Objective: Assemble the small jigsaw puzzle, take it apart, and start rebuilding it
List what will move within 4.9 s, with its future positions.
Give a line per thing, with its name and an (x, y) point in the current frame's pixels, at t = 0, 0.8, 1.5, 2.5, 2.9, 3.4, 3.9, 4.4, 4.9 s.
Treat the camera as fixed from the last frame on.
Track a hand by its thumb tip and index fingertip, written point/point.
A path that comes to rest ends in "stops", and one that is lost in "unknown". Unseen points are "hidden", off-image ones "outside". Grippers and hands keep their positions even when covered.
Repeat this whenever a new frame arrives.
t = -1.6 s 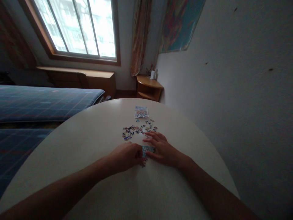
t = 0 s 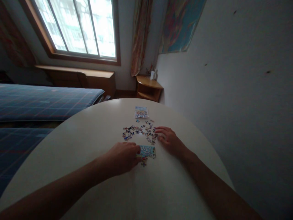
left hand: (140, 158)/(138, 158) (141, 175)/(148, 164) (138, 174)/(147, 165) (137, 171)/(146, 166) (136, 171)/(146, 166) (136, 169)/(144, 165) (136, 167)/(143, 165) stops
right hand: (159, 137)/(155, 133) (161, 133)/(159, 131) (157, 138)/(150, 129) (156, 140)/(154, 138) (163, 135)/(161, 135) (162, 137)/(158, 136) (160, 137)/(157, 137) (162, 135)/(159, 135) (164, 135)/(160, 133)

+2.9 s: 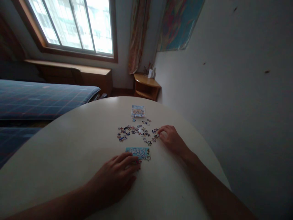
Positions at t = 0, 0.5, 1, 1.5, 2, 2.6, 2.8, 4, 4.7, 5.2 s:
left hand: (131, 174)/(141, 168) (130, 172)/(140, 167) (131, 170)/(139, 167) (131, 169)/(138, 167) (131, 168)/(138, 168) (131, 168)/(138, 168) (131, 169)/(138, 168) (131, 169)/(137, 167) (127, 151)/(127, 142) (129, 149)/(129, 137)

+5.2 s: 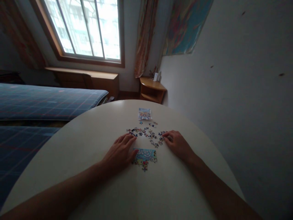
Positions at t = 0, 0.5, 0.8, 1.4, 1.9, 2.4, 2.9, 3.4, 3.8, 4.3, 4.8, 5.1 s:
small yellowish jigsaw piece: hidden hidden hidden hidden hidden (133, 138) (138, 140) (138, 141) (138, 144) stops
left hand: (137, 150)/(137, 138) (135, 146)/(136, 134) (132, 142)/(132, 134) (136, 149)/(137, 133) (135, 144)/(138, 133) (132, 143)/(137, 133) (134, 142)/(139, 142) (135, 143)/(140, 140) (135, 142)/(138, 143) (135, 144)/(137, 144) (134, 144)/(135, 144) (135, 143)/(135, 143)

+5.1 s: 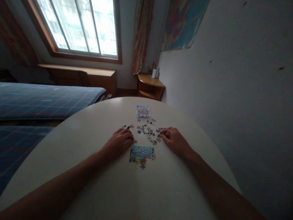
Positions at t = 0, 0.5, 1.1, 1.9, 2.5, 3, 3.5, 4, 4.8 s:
small yellowish jigsaw piece: (136, 141) (135, 142) (136, 160) (138, 162) hidden hidden hidden hidden hidden
left hand: (132, 141)/(133, 141) (132, 142)/(133, 142) (131, 162)/(133, 163) (137, 164)/(137, 166) (136, 167)/(139, 167) (136, 166)/(140, 167) (136, 167)/(143, 167) (136, 165)/(138, 168) (135, 165)/(140, 166)
right hand: (163, 135)/(160, 134) (162, 134)/(159, 133) (146, 167)/(142, 157) (146, 166)/(143, 158) (146, 167)/(143, 158) (164, 133)/(160, 130) (166, 131)/(163, 129) (166, 132)/(163, 129) (152, 122)/(152, 123)

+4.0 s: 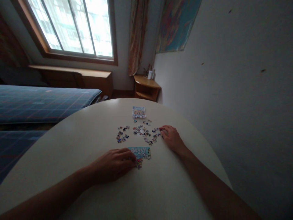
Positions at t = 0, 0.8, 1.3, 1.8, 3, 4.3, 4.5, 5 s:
small blue and white jigsaw piece: (150, 121) (149, 121) (147, 146) (140, 161) (146, 164) stops
left hand: (132, 166)/(135, 169) (131, 166)/(136, 167) (131, 166)/(135, 168) (130, 166)/(133, 169) (135, 178)/(144, 165) (133, 175)/(140, 166) stops
right hand: (162, 132)/(159, 129) (148, 123)/(148, 123) (147, 146)/(148, 145) (142, 164)/(142, 166) (167, 129)/(163, 128) (165, 130)/(162, 128) (164, 129)/(161, 127) (159, 142)/(151, 137)

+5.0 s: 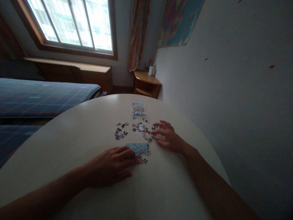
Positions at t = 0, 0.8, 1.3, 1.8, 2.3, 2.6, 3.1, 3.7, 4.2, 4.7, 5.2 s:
small multicolored jigsaw piece: (150, 140) (150, 140) (150, 140) (150, 140) (150, 140) (150, 140) (152, 141) (152, 143) (151, 149) (146, 162) (145, 163)
right hand: (158, 140)/(151, 134) (158, 140)/(152, 136) (161, 137)/(154, 132) (159, 137)/(154, 132) (158, 139)/(152, 134) (157, 141)/(153, 138) (155, 142)/(155, 141) (155, 144)/(155, 143) (152, 152)/(152, 149) (148, 166)/(147, 164) (148, 167)/(147, 162)

